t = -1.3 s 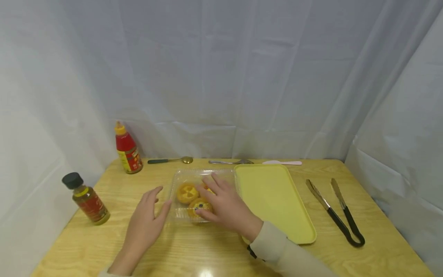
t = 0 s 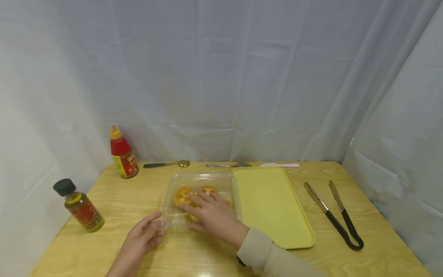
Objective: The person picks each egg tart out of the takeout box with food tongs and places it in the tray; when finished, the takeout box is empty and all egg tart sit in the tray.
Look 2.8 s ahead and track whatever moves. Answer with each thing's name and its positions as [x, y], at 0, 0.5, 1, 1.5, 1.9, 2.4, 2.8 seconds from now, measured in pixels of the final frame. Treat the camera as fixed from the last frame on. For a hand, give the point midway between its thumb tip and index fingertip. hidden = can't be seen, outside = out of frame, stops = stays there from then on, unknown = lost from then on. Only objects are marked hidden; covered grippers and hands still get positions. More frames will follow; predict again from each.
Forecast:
clear plastic hinged takeout box: [201, 201] [202, 201] [201, 200] [201, 199] [201, 198] [201, 195] [201, 191]
right hand: [180, 213] [180, 214] [181, 212] [182, 199] [193, 187] [210, 170] [220, 154]

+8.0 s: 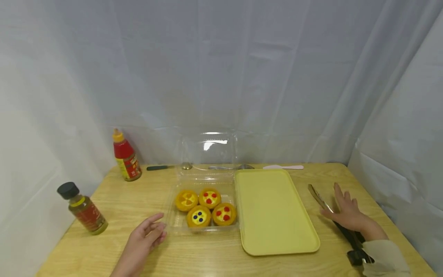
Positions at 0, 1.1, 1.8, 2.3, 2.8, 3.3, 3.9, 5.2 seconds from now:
metal tongs with black handles: [341, 217] [347, 211] [333, 196] [318, 193] [294, 196] [276, 199] [256, 200] [218, 199]
right hand: [319, 194] [332, 198] [318, 182] [303, 181] [278, 184] [259, 189] [240, 194] [204, 198]

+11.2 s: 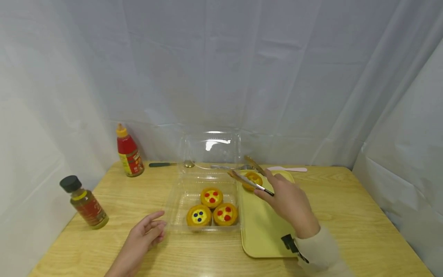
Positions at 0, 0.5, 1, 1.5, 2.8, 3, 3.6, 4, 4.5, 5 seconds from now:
metal tongs with black handles: [269, 185] [253, 194] [246, 203] [243, 205] [241, 203] [243, 202] [262, 196] [279, 192] [297, 187] [302, 189]
egg tart with red berries: [212, 198] [212, 198] [212, 198] [212, 198] [210, 195] [211, 193] [228, 182] [245, 174] [267, 167] [277, 173]
right hand: [252, 180] [237, 189] [229, 199] [227, 202] [224, 201] [226, 199] [244, 192] [260, 187] [279, 180] [285, 183]

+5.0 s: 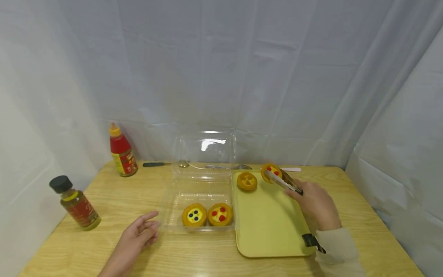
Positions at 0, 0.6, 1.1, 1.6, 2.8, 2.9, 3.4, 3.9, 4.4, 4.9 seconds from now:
metal tongs with black handles: [296, 189] [298, 195] [299, 193] [295, 187] [249, 205] [246, 207] [233, 210] [229, 210] [226, 211] [231, 207]
egg tart with blueberries: [195, 215] [195, 215] [195, 215] [195, 215] [195, 215] [195, 215] [195, 215] [195, 215] [194, 212] [195, 203]
right hand: [280, 183] [281, 189] [282, 186] [277, 178] [232, 201] [229, 203] [218, 210] [214, 211] [211, 214] [213, 207]

